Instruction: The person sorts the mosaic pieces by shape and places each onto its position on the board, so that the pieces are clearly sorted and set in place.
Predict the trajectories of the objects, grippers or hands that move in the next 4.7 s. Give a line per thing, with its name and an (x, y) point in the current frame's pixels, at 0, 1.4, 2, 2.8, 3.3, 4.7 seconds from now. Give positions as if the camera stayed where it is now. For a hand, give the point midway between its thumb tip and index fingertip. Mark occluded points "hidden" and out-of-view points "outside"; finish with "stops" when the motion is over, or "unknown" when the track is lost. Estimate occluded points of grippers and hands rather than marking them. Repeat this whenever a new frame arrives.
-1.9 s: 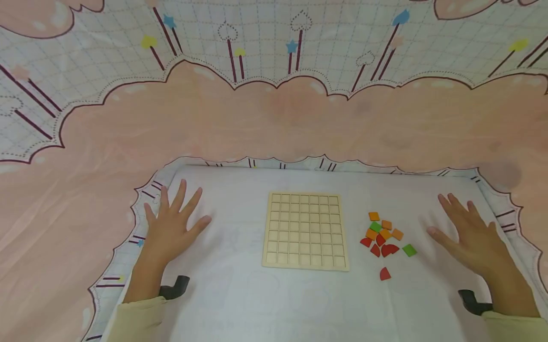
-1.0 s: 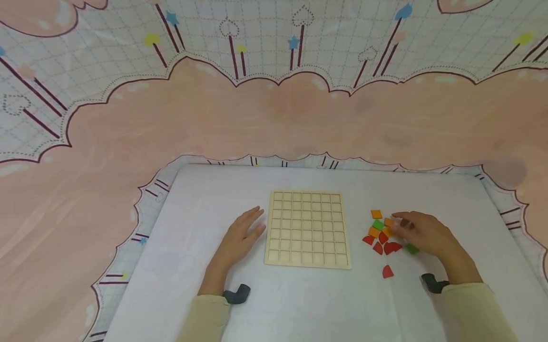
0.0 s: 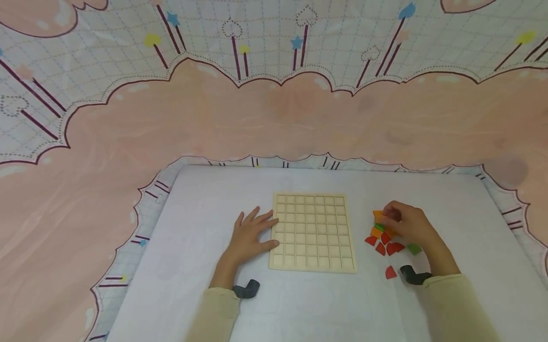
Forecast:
pale orange square tile: (378, 216) (284, 216) (283, 220) stops
right hand: (373, 219) (280, 213) (280, 218) (280, 219) (280, 219) (349, 216)

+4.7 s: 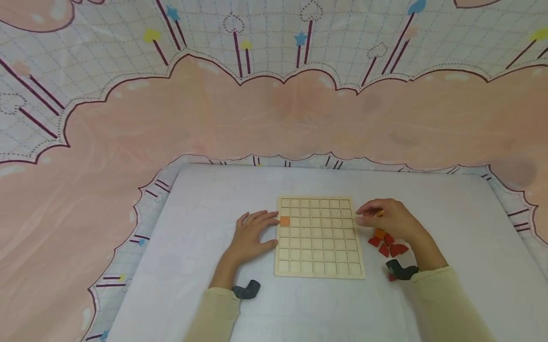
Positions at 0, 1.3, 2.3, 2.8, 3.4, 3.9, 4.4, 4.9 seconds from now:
bright orange square tile: hidden (382, 216) (363, 213) (336, 218) (311, 221) (296, 219) stops
right hand: (352, 217) (375, 216) (358, 211) (333, 215) (307, 219) (293, 217) stops

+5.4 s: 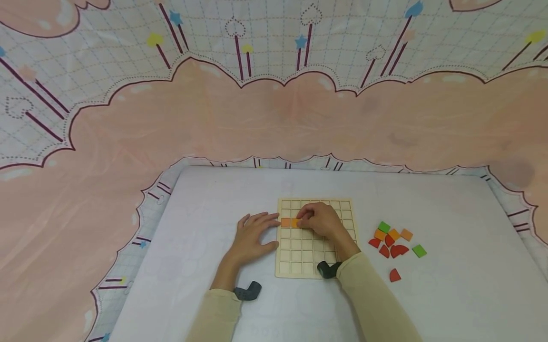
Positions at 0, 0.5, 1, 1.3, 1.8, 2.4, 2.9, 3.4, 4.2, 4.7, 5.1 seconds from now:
pale orange square tile: (406, 235) (406, 235) (406, 235) (406, 235) (406, 235) (406, 235) (407, 235) (406, 234) (399, 226) (369, 223) (344, 222)
right hand: (292, 221) (293, 221) (313, 218) (339, 213) (377, 218) (397, 225) (397, 232) (399, 236) (390, 226) (361, 221) (339, 220)

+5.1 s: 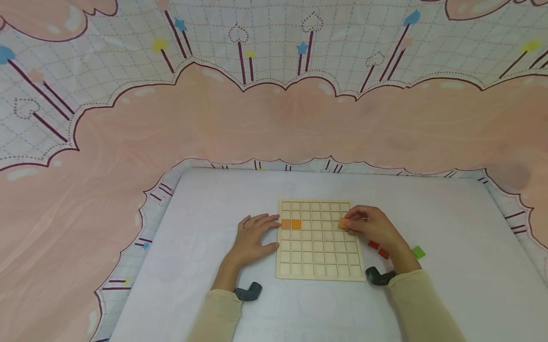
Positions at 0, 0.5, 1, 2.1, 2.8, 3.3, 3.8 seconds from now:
pale orange square tile: (343, 223) (317, 224) (305, 225) stops
right hand: (339, 221) (314, 223) (302, 222) (302, 222) (303, 223) (306, 222) (339, 215)

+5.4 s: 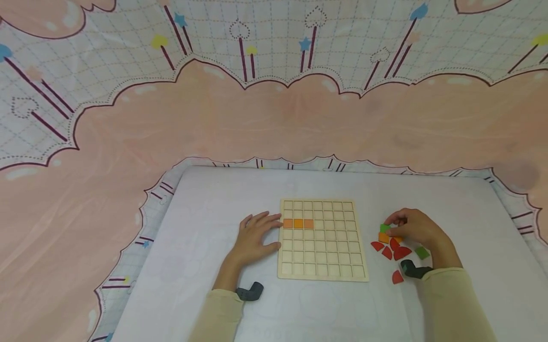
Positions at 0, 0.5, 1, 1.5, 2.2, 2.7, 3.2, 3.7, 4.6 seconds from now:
green square tile: (385, 228) (384, 230) (382, 228) (363, 222) (336, 221) (321, 222) stops
right hand: (379, 229) (380, 231) (377, 230) (357, 221) (332, 219) (319, 219) (316, 222) (316, 223) (321, 224)

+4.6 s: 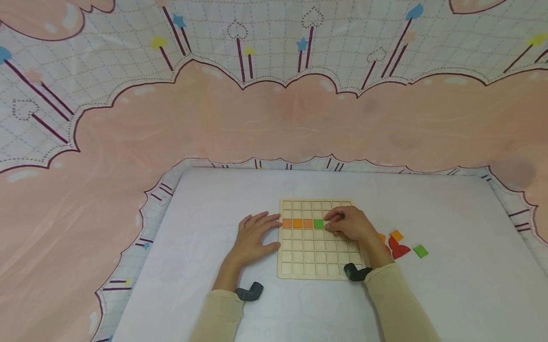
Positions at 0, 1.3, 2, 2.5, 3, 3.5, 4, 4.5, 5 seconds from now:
bright orange square tile: (396, 236) (396, 236) (396, 235) (397, 237) (389, 227) (355, 224) (333, 221) (329, 224) (328, 224)
right hand: (320, 223) (388, 228) (391, 235) (393, 236) (384, 226) (351, 221) (329, 217) (326, 220) (324, 221)

